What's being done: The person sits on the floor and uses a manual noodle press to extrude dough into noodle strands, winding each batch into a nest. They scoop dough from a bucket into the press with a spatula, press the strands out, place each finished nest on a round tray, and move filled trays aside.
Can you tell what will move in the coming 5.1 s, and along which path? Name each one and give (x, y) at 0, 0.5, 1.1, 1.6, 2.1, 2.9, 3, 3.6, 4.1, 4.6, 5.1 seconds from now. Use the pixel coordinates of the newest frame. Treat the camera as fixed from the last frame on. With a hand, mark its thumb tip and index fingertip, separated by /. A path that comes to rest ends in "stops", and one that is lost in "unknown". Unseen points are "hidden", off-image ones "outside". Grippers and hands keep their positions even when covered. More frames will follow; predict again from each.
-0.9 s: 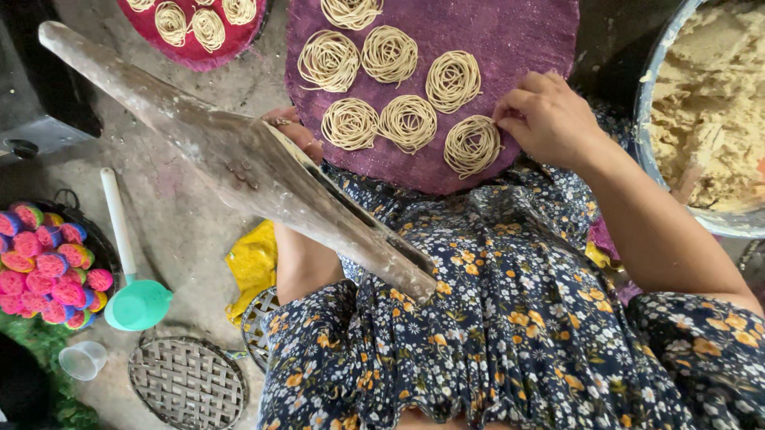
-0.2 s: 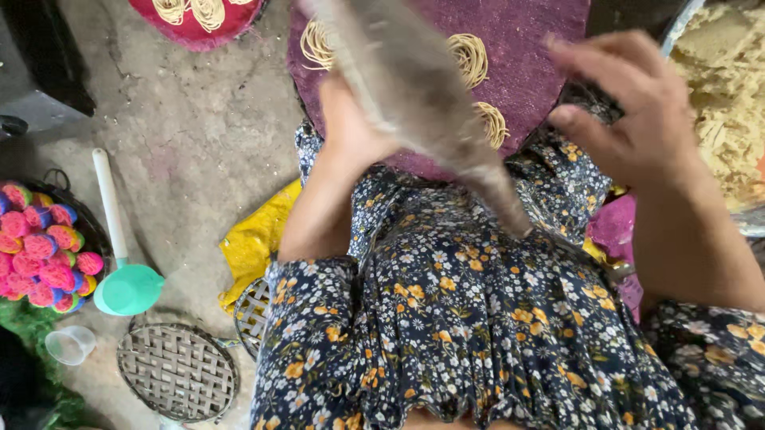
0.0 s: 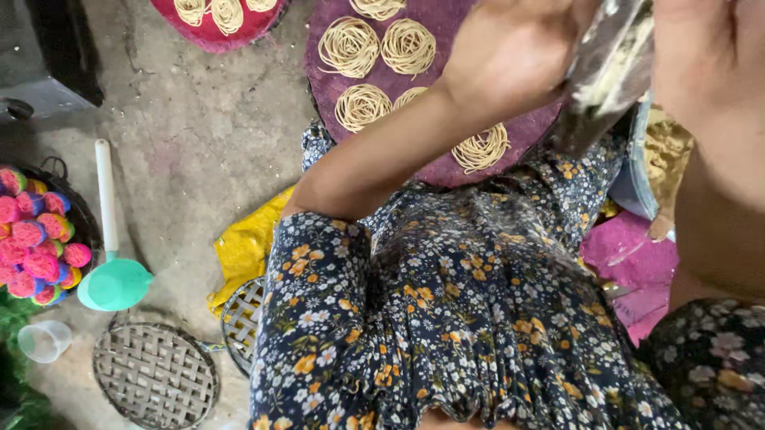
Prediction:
noodle press barrel half with handles: (601, 66) (625, 111) (537, 74) (419, 19) outside (472, 46) (498, 38) (703, 104) (688, 44) (672, 97) (633, 67)
noodle press plunger half with handles: (631, 74) (690, 195) outside (606, 71) (584, 90) (588, 118) (596, 119) (644, 113) (704, 97) outside (652, 126)
flat wooden dough spatula: hidden hidden hidden (667, 189) (664, 223) (644, 195) (690, 199) outside outside outside outside
left hand: (565, 50)/(563, 25) (527, 141)/(543, 130) (568, 136)/(657, 32) (420, 87)/outside (431, 80)/outside (526, 97)/(553, 19) (555, 91)/(587, 9) (686, 111)/(728, 56) (692, 46)/(695, 1) (677, 93)/(687, 54) (657, 68)/(681, 6)
right hand: (618, 73)/(631, 17) (735, 142)/outside outside (659, 220)/(682, 220) (691, 240)/(681, 242) (688, 218)/(681, 217) (736, 231)/(729, 223) outside outside outside outside

